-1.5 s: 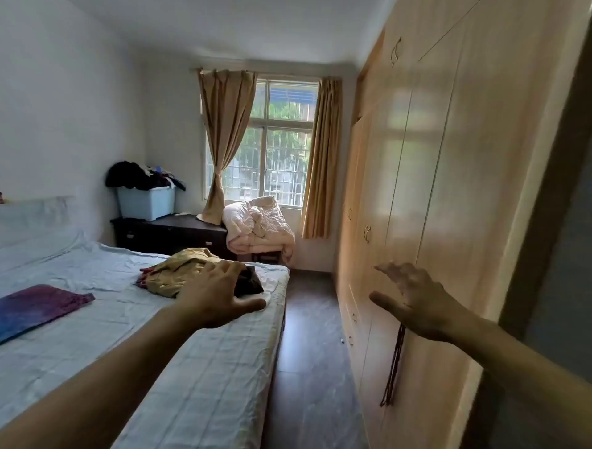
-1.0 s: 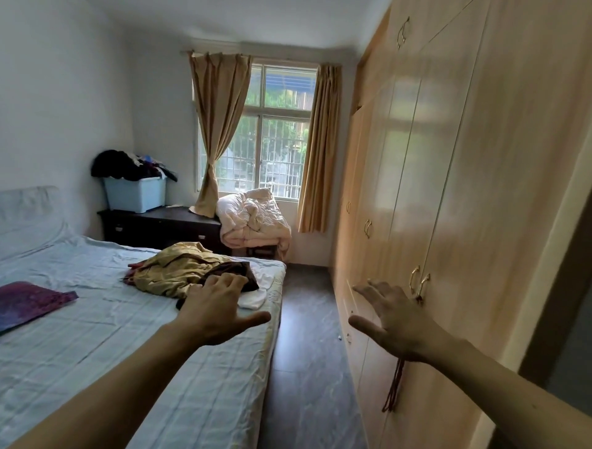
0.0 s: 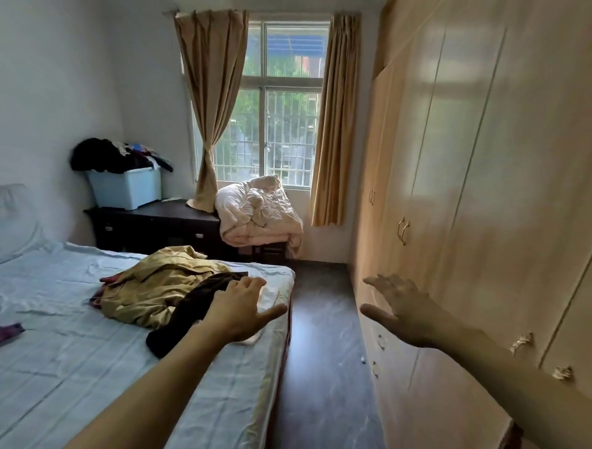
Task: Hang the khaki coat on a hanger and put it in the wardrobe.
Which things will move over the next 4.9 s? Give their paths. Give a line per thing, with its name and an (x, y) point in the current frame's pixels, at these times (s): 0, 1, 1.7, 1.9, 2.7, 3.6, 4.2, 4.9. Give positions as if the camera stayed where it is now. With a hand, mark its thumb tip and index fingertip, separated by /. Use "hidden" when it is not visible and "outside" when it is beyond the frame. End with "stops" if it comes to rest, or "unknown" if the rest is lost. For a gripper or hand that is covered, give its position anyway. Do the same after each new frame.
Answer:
left hand: (285, 306)/(265, 280) (310, 213)/(300, 207) (309, 198)/(303, 195) (313, 198)/(307, 196) (298, 187)/(292, 185) (243, 190)/(234, 189) (207, 199)/(200, 201) (179, 217)/(173, 221)
right hand: (359, 305)/(363, 277) (338, 209)/(341, 203) (327, 196)/(330, 191) (329, 195)/(331, 190) (307, 186)/(306, 183) (249, 185)/(243, 184) (211, 192)/(203, 192) (173, 208)/(163, 209)

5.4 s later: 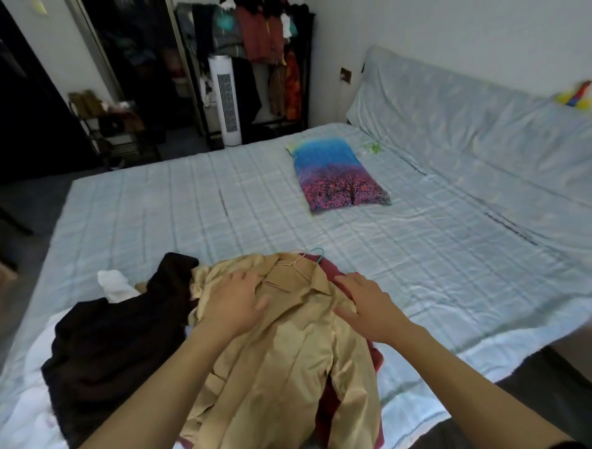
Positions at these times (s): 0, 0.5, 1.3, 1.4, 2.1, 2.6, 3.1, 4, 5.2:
khaki coat on a pink hanger: (282, 356) (282, 356) (277, 332) (278, 335) (276, 336) (273, 298) (254, 256) (244, 316) hidden
left hand: (269, 292)/(258, 270) (254, 263)/(249, 252) (264, 253)/(268, 252) (263, 256)/(268, 253) (265, 260)/(267, 258) (242, 224)/(241, 229) (200, 192)/(200, 189) (63, 184)/(46, 154) unknown
right hand: (332, 305)/(335, 276) (321, 266)/(320, 255) (313, 277)/(314, 270) (312, 279)/(314, 271) (311, 271)/(310, 271) (299, 237)/(297, 231) (289, 191)/(287, 179) (290, 166)/(294, 156) unknown

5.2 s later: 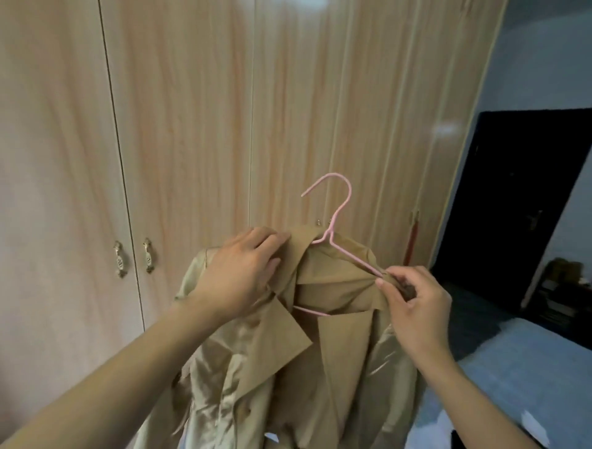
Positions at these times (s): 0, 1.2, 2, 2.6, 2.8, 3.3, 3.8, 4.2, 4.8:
khaki coat on a pink hanger: (296, 361) (124, 293) (98, 286) (104, 291) (96, 293) (57, 324) (120, 331) (172, 317) (209, 296)
wooden wardrobe door: (190, 185) (190, 185) (190, 185) (163, 165) (158, 167) (147, 180) (191, 184) (235, 175) (271, 165)
left hand: (278, 258)/(287, 233) (73, 214)/(81, 212) (66, 243)/(68, 244) (66, 264)/(65, 264) (57, 263)/(56, 262) (44, 270)/(49, 269) (112, 275)/(119, 272) (162, 268)/(166, 263) (194, 248)/(192, 249)
right hand: (378, 282)/(382, 274) (166, 224)/(164, 216) (140, 248)/(133, 246) (127, 257)/(134, 236) (118, 263)/(127, 231) (144, 282)/(143, 271) (198, 287)/(197, 283) (248, 283)/(257, 254) (282, 258)/(301, 233)

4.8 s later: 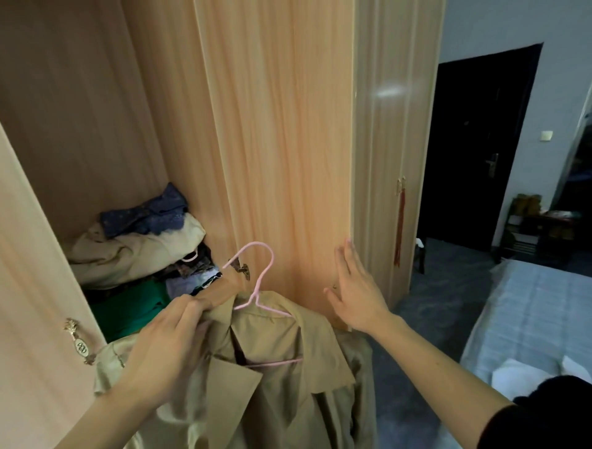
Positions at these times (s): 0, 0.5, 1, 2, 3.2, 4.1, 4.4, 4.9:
khaki coat on a pink hanger: (259, 389) (261, 385) (228, 399) (172, 370) (181, 380) outside outside outside
wooden wardrobe door: (287, 162) (286, 165) (274, 173) stops
wooden wardrobe door: (37, 315) (37, 315) (37, 315) outside outside hidden hidden hidden
left hand: (212, 320)/(204, 318) (215, 318)/(210, 315) (178, 319)/(177, 311) (89, 286)/(82, 265) (62, 333)/(52, 316) outside unknown
right hand: (324, 286)/(340, 245) (320, 291)/(335, 250) (272, 318)/(271, 310) (208, 300)/(213, 303) (189, 292)/(187, 290) outside outside outside

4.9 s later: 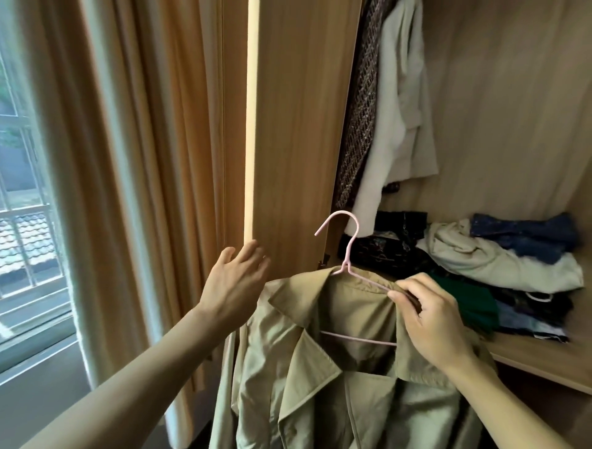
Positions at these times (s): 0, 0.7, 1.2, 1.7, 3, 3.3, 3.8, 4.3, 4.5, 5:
khaki coat on a pink hanger: (342, 375) (362, 370) (470, 305) (549, 217) outside outside outside outside outside outside
left hand: (246, 283)/(261, 264) (325, 282)/(332, 266) (415, 217)/(422, 209) (482, 147)/(486, 143) (544, 45)/(546, 40) (568, 30)/(573, 25) outside outside outside outside
right hand: (394, 290)/(393, 294) (433, 281)/(433, 284) (551, 235)/(555, 231) outside outside outside outside outside outside outside

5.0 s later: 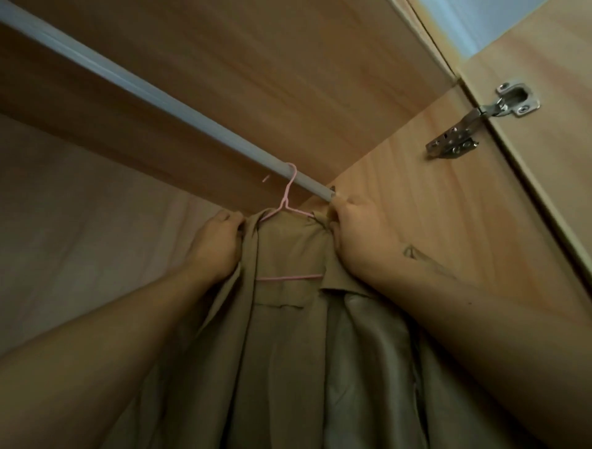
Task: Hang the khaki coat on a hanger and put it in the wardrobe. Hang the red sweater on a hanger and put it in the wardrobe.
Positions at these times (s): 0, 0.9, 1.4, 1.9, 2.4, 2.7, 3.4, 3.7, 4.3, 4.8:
khaki coat on a pink hanger: (291, 343) (285, 441) outside outside hidden hidden hidden hidden hidden hidden
left hand: (238, 228)/(246, 230) (304, 304)/(295, 279) (290, 395)/(284, 354) (263, 392)/(262, 357) (355, 410)/(325, 333) unknown
right hand: (331, 218)/(332, 214) (337, 301)/(349, 250) outside/(359, 359) outside/(339, 362) outside/(423, 408) unknown

